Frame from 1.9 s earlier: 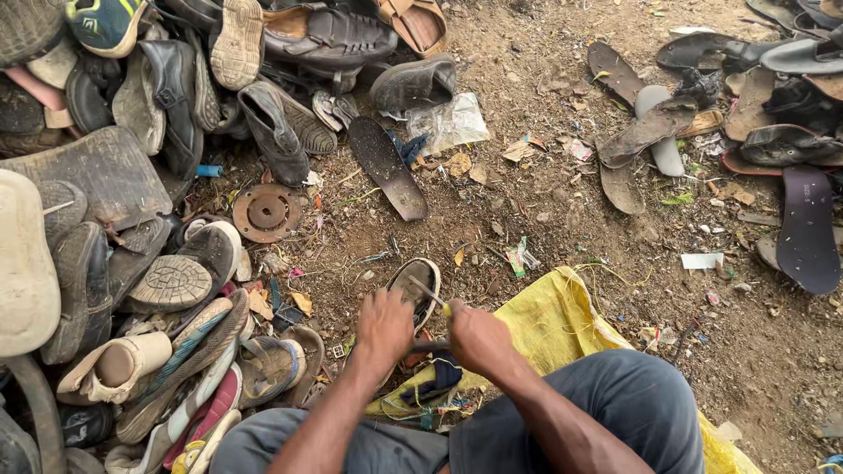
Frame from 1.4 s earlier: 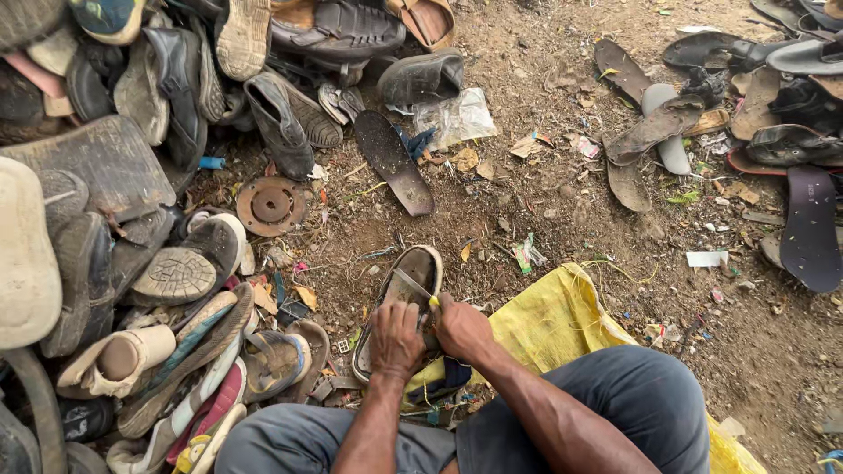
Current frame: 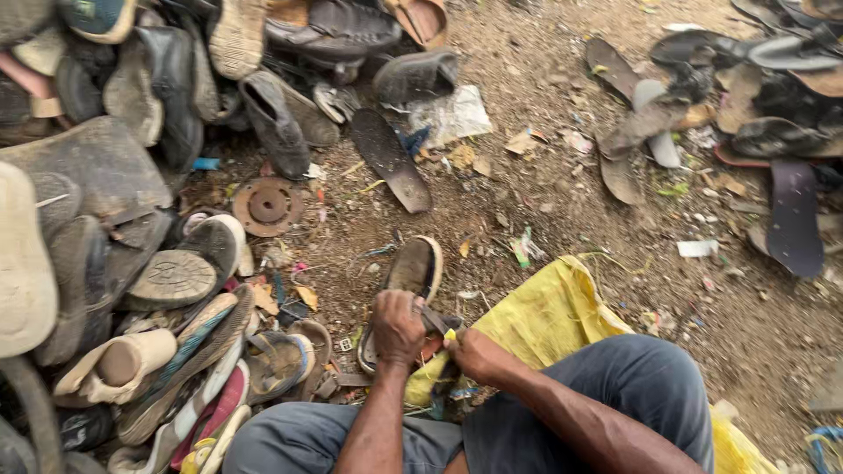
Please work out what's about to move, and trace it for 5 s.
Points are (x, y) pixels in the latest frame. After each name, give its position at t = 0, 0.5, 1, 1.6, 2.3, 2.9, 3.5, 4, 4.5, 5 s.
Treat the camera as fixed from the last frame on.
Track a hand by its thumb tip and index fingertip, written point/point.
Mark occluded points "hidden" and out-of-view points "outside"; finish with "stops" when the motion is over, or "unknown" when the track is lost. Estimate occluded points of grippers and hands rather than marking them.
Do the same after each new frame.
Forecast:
yellow-handled knife: (443, 330) (442, 341) (459, 285) (413, 280) (438, 311) (451, 337) (560, 212) (459, 266) (458, 284) (435, 277)
shoe with white-rimmed sole: (406, 296) (401, 295) (403, 292) (397, 268) (412, 272) (405, 277) (409, 284) (405, 268) (408, 260) (402, 270)
dark fabric shoe upper: (439, 329) (444, 349) (445, 345) (441, 319) (432, 318) (426, 335) (511, 199) hidden hidden hidden
worn brown insole: hidden hidden hidden hidden hidden hidden (408, 276) (406, 257) (407, 249) (391, 249)
left hand: (420, 301)/(414, 302) (415, 297)/(409, 299) (417, 325)/(403, 323) (409, 288)/(401, 299) (410, 290)/(402, 289) (388, 285)/(388, 292) (383, 276)/(368, 276) (429, 291)/(385, 267) (432, 283)/(393, 262) (417, 277)/(386, 262)
right hand: (444, 341)/(454, 356) (448, 357)/(464, 371) (470, 305)/(482, 310) (434, 286)/(424, 277) (454, 327)/(455, 312) (462, 342)/(472, 346) (515, 260)/(524, 247) (472, 275)/(476, 272) (465, 291)/(467, 290) (448, 288)/(441, 280)

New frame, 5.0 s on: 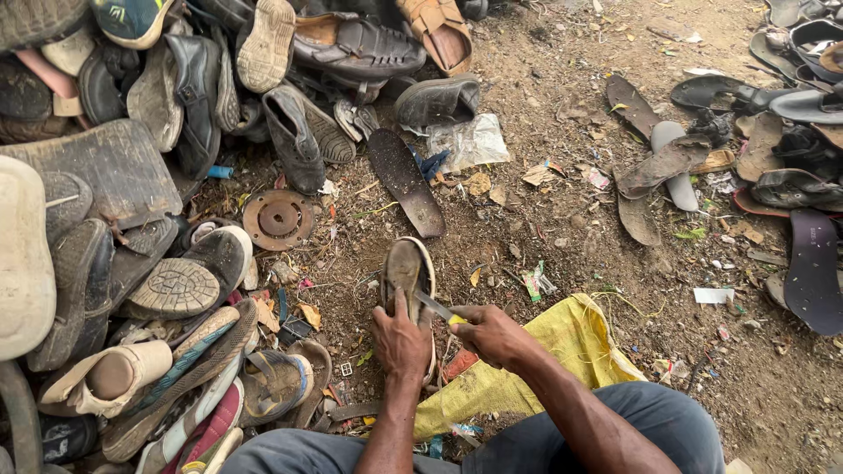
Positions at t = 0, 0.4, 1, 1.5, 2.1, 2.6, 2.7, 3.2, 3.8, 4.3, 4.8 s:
yellow-handled knife: (444, 312) (453, 294) (469, 272) (690, 229) (571, 225) (551, 245) (530, 256) (526, 262) (531, 252) (495, 275) (486, 271)
shoe with white-rimmed sole: (411, 300) (415, 321) (431, 313) (440, 309) (423, 315) hidden hidden hidden hidden hidden hidden
worn brown insole: (402, 279) (389, 286) (451, 310) hidden hidden hidden hidden hidden hidden hidden hidden
cream shoe sole: (21, 258) (21, 258) (21, 258) (21, 258) (21, 258) (21, 258) (21, 258) (250, 266) outside hidden hidden
dusty black leather shoe: (76, 294) (76, 294) (76, 294) (76, 294) (76, 294) (76, 294) (76, 294) (76, 294) (87, 281) (96, 270) (295, 253)
left hand: (426, 309)/(395, 290) (395, 321)/(388, 321) (460, 350)/(439, 323) (454, 368)/(406, 314) (422, 367)/(381, 321) outside outside (236, 323)/(228, 315) (49, 452)/outside (105, 320)/(19, 308) (277, 278)/(298, 274)
right hand: (457, 326)/(450, 315) (447, 323)/(462, 298) (459, 297)/(467, 297) (649, 237)/(645, 233) (536, 250)/(535, 238) (522, 275)/(518, 262) (508, 286)/(502, 273) (505, 294)/(497, 277) (507, 280)/(502, 267) (485, 304)/(480, 290) (474, 300)/(470, 297)

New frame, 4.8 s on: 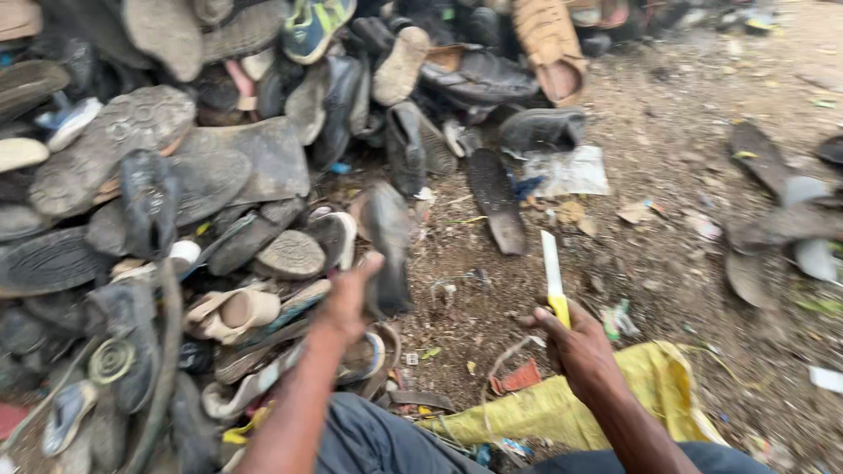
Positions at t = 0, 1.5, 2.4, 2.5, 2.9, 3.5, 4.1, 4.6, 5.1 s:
yellow-handled knife: (555, 287) (496, 329) (503, 345) (500, 340) (497, 362) (498, 330) (469, 370) (497, 327) (488, 349)
dusty black leather shoe: (386, 248) (492, 308) (496, 308) (494, 305) (480, 284) (490, 299) (492, 299) (485, 284) (495, 297)
left hand: (372, 259)/(387, 261) (476, 325)/(476, 327) (475, 318)/(477, 322) (475, 319)/(481, 328) (472, 314)/(468, 309) (479, 321)/(476, 320) (476, 315)/(475, 310) (475, 306)/(471, 301) (480, 312)/(477, 306)
right hand: (539, 310)/(535, 309) (505, 343)/(512, 354) (514, 367)/(516, 377) (510, 357)/(512, 369) (510, 383)/(515, 384) (505, 341)/(507, 346) (473, 376)/(472, 379) (504, 343)/(503, 344) (490, 359)/(488, 365)

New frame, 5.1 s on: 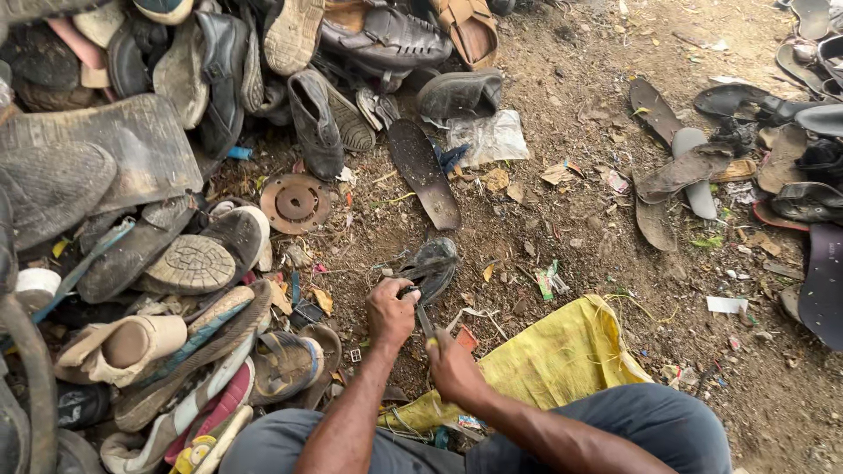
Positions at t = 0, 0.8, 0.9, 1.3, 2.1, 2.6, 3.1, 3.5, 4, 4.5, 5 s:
yellow-handled knife: (427, 330) (418, 361) (418, 353) (440, 339) (447, 337) (436, 349) (451, 344) (441, 334) (430, 322) (506, 255) (450, 306)
dusty black leather shoe: (425, 273) (409, 278) (410, 273) (419, 275) (423, 262) (426, 260) (437, 272) (427, 273) (357, 296) (360, 302) (370, 298)
pale shoelace: (474, 316) (474, 316) (474, 316) (474, 316) (474, 316) (474, 316) (474, 316) (467, 326) (459, 339) (549, 247) (539, 247)
left hand: (414, 293)/(410, 287) (398, 289)/(393, 286) (395, 285)/(390, 284) (433, 319)/(432, 323) (440, 291)/(439, 288) (437, 286)/(440, 287) (447, 287)/(451, 288) (460, 320)/(452, 324) (408, 277)/(400, 286) (436, 303)/(425, 303) (420, 294)/(420, 298)
right hand: (431, 341)/(429, 347) (419, 370)/(423, 357) (421, 372)/(426, 367) (440, 337)/(438, 350) (439, 352)/(452, 340) (435, 356)/(442, 363) (447, 346)/(442, 349) (459, 336)/(458, 342) (433, 341)/(449, 335) (510, 278)/(507, 280) (456, 320)/(452, 329)

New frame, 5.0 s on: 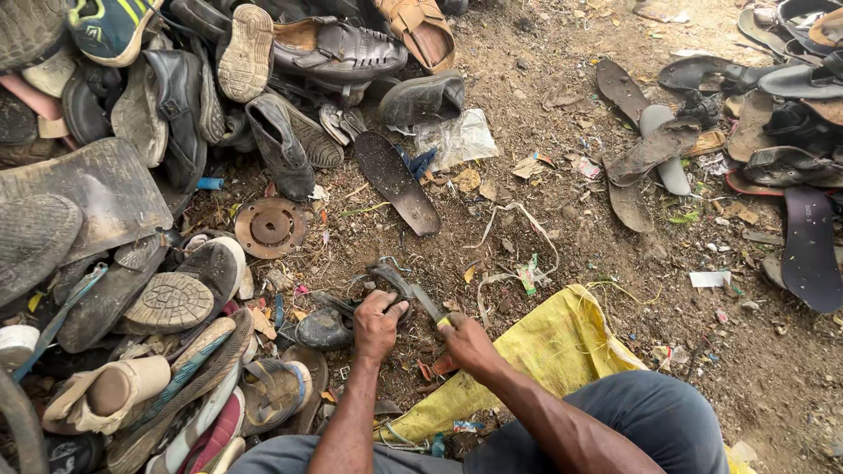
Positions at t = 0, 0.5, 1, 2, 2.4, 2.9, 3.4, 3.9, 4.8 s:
yellow-handled knife: (435, 312) (438, 329) (441, 325) (438, 329) (443, 341) (423, 339) (416, 357) (423, 346) (426, 358)
dusty black leather shoe: (353, 313) (349, 323) (370, 314) (363, 312) (367, 312) (365, 314) (370, 309) (379, 307) (403, 315)
left hand: (403, 304)/(404, 307) (417, 314)/(416, 317) (429, 304)/(426, 301) (422, 313)/(422, 311) (427, 313)/(425, 310) (423, 303)/(420, 303) (404, 286)/(406, 283) (395, 322)/(389, 320) (406, 323)/(404, 333)
right hand: (441, 326)/(438, 335) (447, 326)/(446, 332) (436, 328)/(440, 338) (439, 330)/(446, 347) (452, 349)/(443, 366) (424, 351)/(423, 364) (412, 364)/(415, 373) (423, 352)/(428, 371) (427, 358)/(436, 370)

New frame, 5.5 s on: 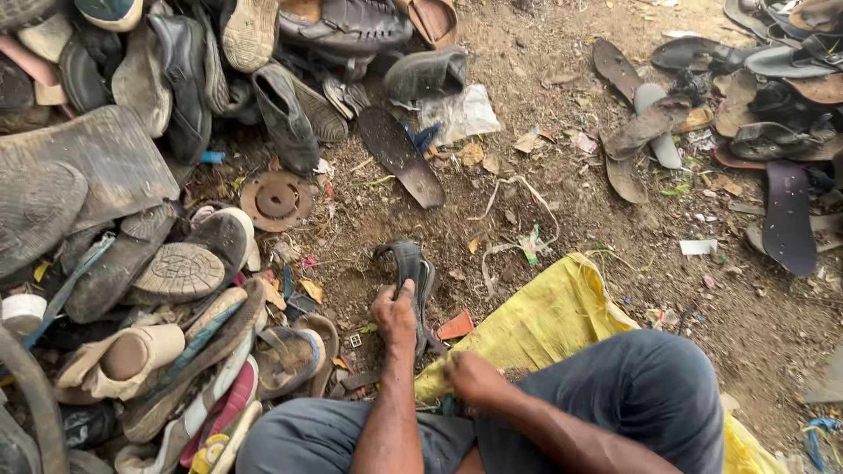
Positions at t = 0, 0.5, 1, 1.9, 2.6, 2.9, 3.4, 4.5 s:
yellow-handled knife: (444, 355) (439, 347) (456, 296) (511, 149) (451, 297) (458, 305) (445, 316) (437, 337)
dusty black leather shoe: (410, 290) (398, 277) (394, 280) (396, 271) (406, 271) (406, 269) (409, 266) (419, 277)
left hand: (408, 281)/(410, 293) (389, 269)/(395, 282) (397, 290)/(381, 292) (420, 296)/(394, 291) (430, 284)/(415, 288) (421, 279)/(422, 290) (422, 274)/(423, 277) (398, 264)/(406, 259)
right hand: (440, 358)/(452, 375) (442, 363)/(448, 382) (452, 315)/(463, 316) (495, 154)/(494, 173) (460, 306)/(468, 322) (469, 313)/(474, 323) (443, 314)/(446, 328) (432, 339)/(437, 343)

